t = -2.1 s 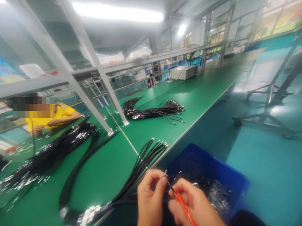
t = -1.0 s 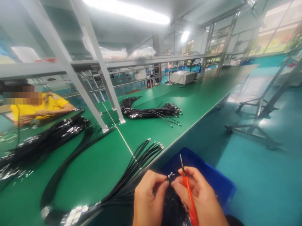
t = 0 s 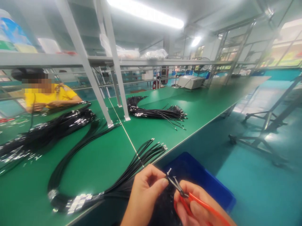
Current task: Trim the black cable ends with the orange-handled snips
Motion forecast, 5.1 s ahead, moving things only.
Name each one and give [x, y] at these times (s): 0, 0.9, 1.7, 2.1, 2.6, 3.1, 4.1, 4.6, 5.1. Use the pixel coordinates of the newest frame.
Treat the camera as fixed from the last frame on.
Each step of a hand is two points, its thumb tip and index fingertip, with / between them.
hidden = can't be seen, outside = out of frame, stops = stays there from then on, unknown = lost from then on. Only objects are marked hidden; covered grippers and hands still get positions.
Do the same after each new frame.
orange-handled snips: [191, 198] [188, 206] [210, 185] [198, 188] [200, 190] [189, 192] [190, 186] [190, 185] [192, 189]
black cable with stripped end: [166, 178] [163, 178] [160, 190] hidden hidden hidden hidden hidden hidden
black cable with stripped end: hidden hidden [128, 166] [174, 178] [174, 186] [174, 183] [172, 179] [169, 180] [168, 181]
left hand: [167, 180]/[163, 182] [166, 180]/[162, 182] [129, 165]/[130, 168] [170, 177]/[172, 182] [172, 189]/[170, 195] [176, 181]/[173, 187] [165, 176]/[171, 175] [170, 183]/[168, 189] [170, 182]/[165, 187]
right hand: [191, 201]/[176, 199] [181, 211]/[177, 202] [192, 168]/[193, 167] [183, 175]/[188, 170] [183, 175]/[190, 170] [175, 177]/[180, 173] [177, 174]/[179, 173] [177, 172]/[179, 170] [175, 175]/[183, 170]

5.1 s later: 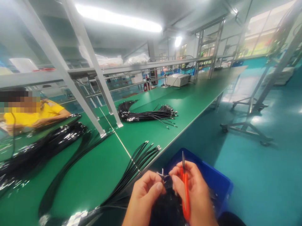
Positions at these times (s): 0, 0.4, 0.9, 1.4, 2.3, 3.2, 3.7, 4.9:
orange-handled snips: [185, 183] [174, 189] [177, 197] [176, 197] [176, 197] [175, 197] [182, 177] [185, 194]
black cable with stripped end: [163, 180] [164, 181] [155, 176] [157, 179] [157, 176] [161, 176] [166, 179] [161, 178]
left hand: [165, 181]/[161, 187] [166, 183]/[164, 186] [156, 177]/[156, 180] [158, 179]/[158, 180] [157, 177]/[158, 179] [160, 176]/[163, 180] [166, 180]/[168, 184] [163, 180]/[163, 183]
right hand: [169, 173]/[176, 166] [168, 177]/[167, 174] [167, 197]/[168, 190] unknown

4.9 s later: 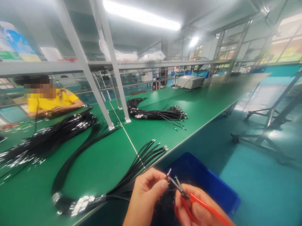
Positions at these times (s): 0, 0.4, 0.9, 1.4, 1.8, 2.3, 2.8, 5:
orange-handled snips: [193, 199] [194, 189] [191, 190] [190, 192] [183, 201] [185, 202] [183, 197] hidden
black cable with stripped end: [167, 178] [173, 183] [173, 182] [173, 181] [166, 178] [163, 180] [163, 182] [164, 180]
left hand: [169, 180]/[169, 184] [171, 185]/[173, 192] [171, 183]/[176, 190] [171, 183]/[177, 190] [167, 180]/[168, 186] [164, 181]/[163, 188] [164, 183]/[163, 190] [166, 182]/[165, 185]
right hand: [191, 200]/[177, 201] [175, 176]/[182, 174] [176, 177]/[182, 174] [176, 176]/[180, 175] [175, 188]/[175, 186] [181, 214]/[167, 208] [177, 207]/[167, 204] unknown

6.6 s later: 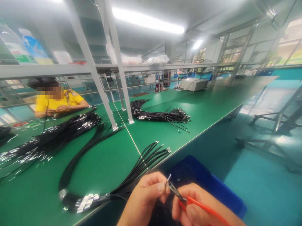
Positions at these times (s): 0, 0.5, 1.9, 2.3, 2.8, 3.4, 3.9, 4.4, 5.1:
orange-handled snips: [190, 202] [188, 188] [182, 199] [194, 204] [213, 187] [222, 189] [203, 195] [199, 194] [195, 194]
black cable with stripped end: [167, 183] [172, 181] [164, 183] [167, 181] [168, 193] hidden hidden hidden hidden
black cable with stripped end: hidden hidden hidden hidden [145, 168] [181, 179] [179, 184] [178, 186] [174, 183]
left hand: [168, 184]/[167, 193] [174, 181]/[171, 191] [162, 183]/[163, 193] [171, 185]/[169, 192] [145, 172]/[147, 171] [178, 180]/[180, 181] [180, 185]/[178, 190] [181, 187]/[176, 192] [176, 176]/[173, 183]
right hand: [189, 210]/[174, 218] [173, 177]/[178, 173] [176, 207]/[167, 211] [195, 222]/[183, 210] [197, 177]/[193, 175] [203, 170]/[204, 166] [183, 175]/[187, 170] [182, 179]/[184, 175] [180, 180]/[182, 177]

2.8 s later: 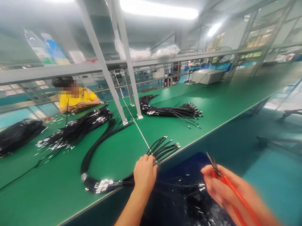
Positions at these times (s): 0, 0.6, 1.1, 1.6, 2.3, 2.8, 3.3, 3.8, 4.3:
orange-handled snips: [226, 185] [236, 188] [214, 191] [210, 190] [205, 189] [206, 189] [206, 186] [205, 184] [201, 182]
black cable with stripped end: [154, 161] [191, 174] [188, 179] [187, 180] [183, 177] [186, 178] [184, 175] [183, 174] [180, 174]
left hand: [154, 164]/[156, 164] [187, 174]/[190, 176] [190, 180]/[187, 184] [191, 182]/[185, 186] [186, 170]/[182, 177] [188, 172]/[184, 174] [178, 170]/[186, 172] [176, 175]/[180, 174] [180, 178]/[181, 183]
right hand: [208, 174]/[204, 172] [216, 167]/[216, 163] [193, 170]/[198, 165] [192, 174]/[194, 170] [189, 175]/[191, 172] [189, 176]/[191, 171] [190, 172]/[192, 168] [190, 172]/[191, 168] [183, 166]/[189, 167]

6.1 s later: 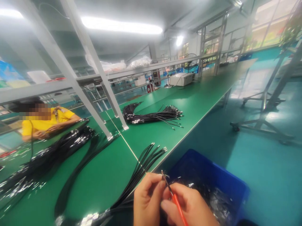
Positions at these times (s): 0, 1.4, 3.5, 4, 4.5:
orange-handled snips: [176, 200] [185, 198] hidden hidden hidden
black cable with stripped end: [163, 178] [168, 177] [171, 179] [171, 179] [170, 177]
left hand: [165, 179]/[167, 182] [167, 178]/[171, 182] [171, 181]/[170, 188] [171, 182]/[169, 188] [169, 181]/[168, 186]
right hand: [162, 202]/[164, 204] [166, 198]/[175, 207] unknown

